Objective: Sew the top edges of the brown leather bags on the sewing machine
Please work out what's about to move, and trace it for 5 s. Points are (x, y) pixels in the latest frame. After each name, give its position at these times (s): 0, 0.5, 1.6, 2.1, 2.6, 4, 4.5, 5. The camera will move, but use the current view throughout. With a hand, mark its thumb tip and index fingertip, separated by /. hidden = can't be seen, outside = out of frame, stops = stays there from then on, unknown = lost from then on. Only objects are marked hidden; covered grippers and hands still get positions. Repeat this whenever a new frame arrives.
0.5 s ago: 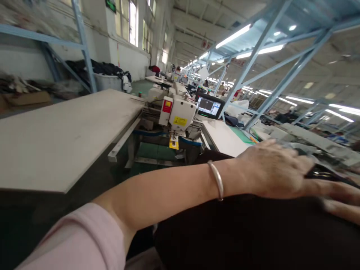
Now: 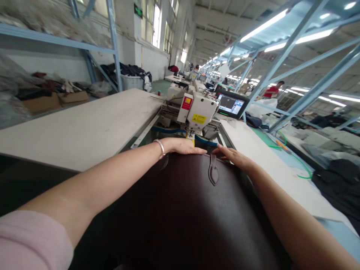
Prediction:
brown leather bag: (194, 214) (177, 224) (180, 179) (177, 162) (178, 156) (178, 146) (195, 145) (176, 157)
left hand: (209, 152)/(192, 160) (180, 185)/(169, 194) (186, 155)/(175, 159) (181, 136)/(174, 140) (179, 130)/(178, 130) unknown
right hand: (218, 146)/(212, 156) (200, 179)/(206, 188) (197, 154)/(199, 161) (196, 139)/(201, 144) (197, 140)/(194, 140) (197, 137)/(195, 139) stops

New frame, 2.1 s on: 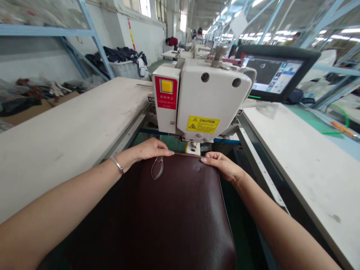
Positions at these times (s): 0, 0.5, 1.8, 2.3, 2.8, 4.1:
brown leather bag: (169, 214) (172, 194) (169, 176) (201, 166) (170, 194) (172, 192)
left hand: (174, 154)/(166, 158) (172, 141)/(172, 138) unknown
right hand: (202, 159)/(212, 164) (203, 158)/(200, 153) (203, 155)/(200, 152) (198, 159)/(200, 152) (199, 153)/(200, 151) (202, 149)/(201, 144)

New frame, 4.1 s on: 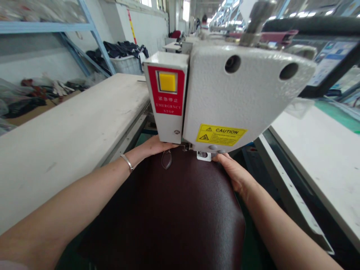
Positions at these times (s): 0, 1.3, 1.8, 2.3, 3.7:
brown leather bag: (177, 210) (164, 250) outside outside (212, 214)
left hand: (180, 146)/(181, 139) (170, 159)/(151, 170) (217, 222)/(205, 213) outside/(224, 260) (189, 151)/(192, 150)
right hand: (212, 158)/(210, 149) (218, 212)/(212, 194) (218, 229)/(219, 199) (188, 239)/(201, 234) (224, 155)/(233, 162)

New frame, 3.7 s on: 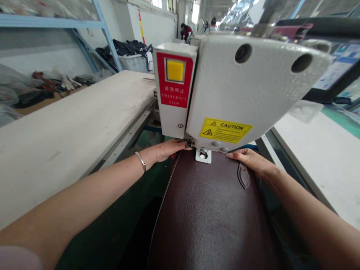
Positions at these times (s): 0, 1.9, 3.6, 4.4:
left hand: (191, 148)/(194, 148) (197, 163)/(204, 147) unknown

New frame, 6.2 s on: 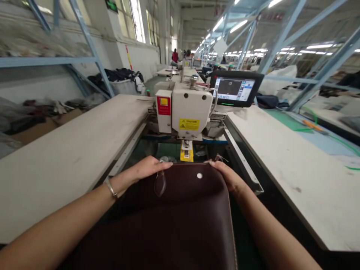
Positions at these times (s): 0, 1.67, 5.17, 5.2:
brown leather bag: (172, 219) (172, 181) (167, 187) (166, 189)
right hand: (211, 162)/(208, 167) (196, 147)/(192, 144) (189, 157)/(189, 158) (188, 158)/(189, 159)

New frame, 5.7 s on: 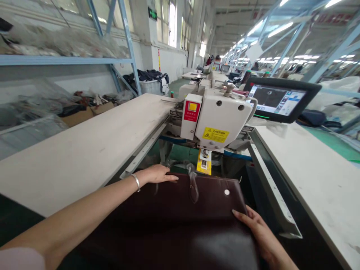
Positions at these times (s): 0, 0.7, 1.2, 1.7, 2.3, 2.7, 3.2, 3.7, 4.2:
brown leather bag: (177, 224) (190, 241) (212, 215) (210, 201) (210, 198) (208, 195) (210, 198) stops
left hand: (180, 180)/(169, 180) (194, 200)/(192, 193) (198, 164)/(190, 165) (195, 152)/(196, 149) (195, 151)/(196, 147) (195, 153)/(197, 152) (203, 162)/(199, 149) stops
right hand: (233, 210)/(229, 206) (196, 200)/(197, 197) (221, 169)/(228, 175) (219, 155)/(228, 159) (220, 155)/(224, 159) (219, 156)/(222, 159) (218, 156)/(225, 161) stops

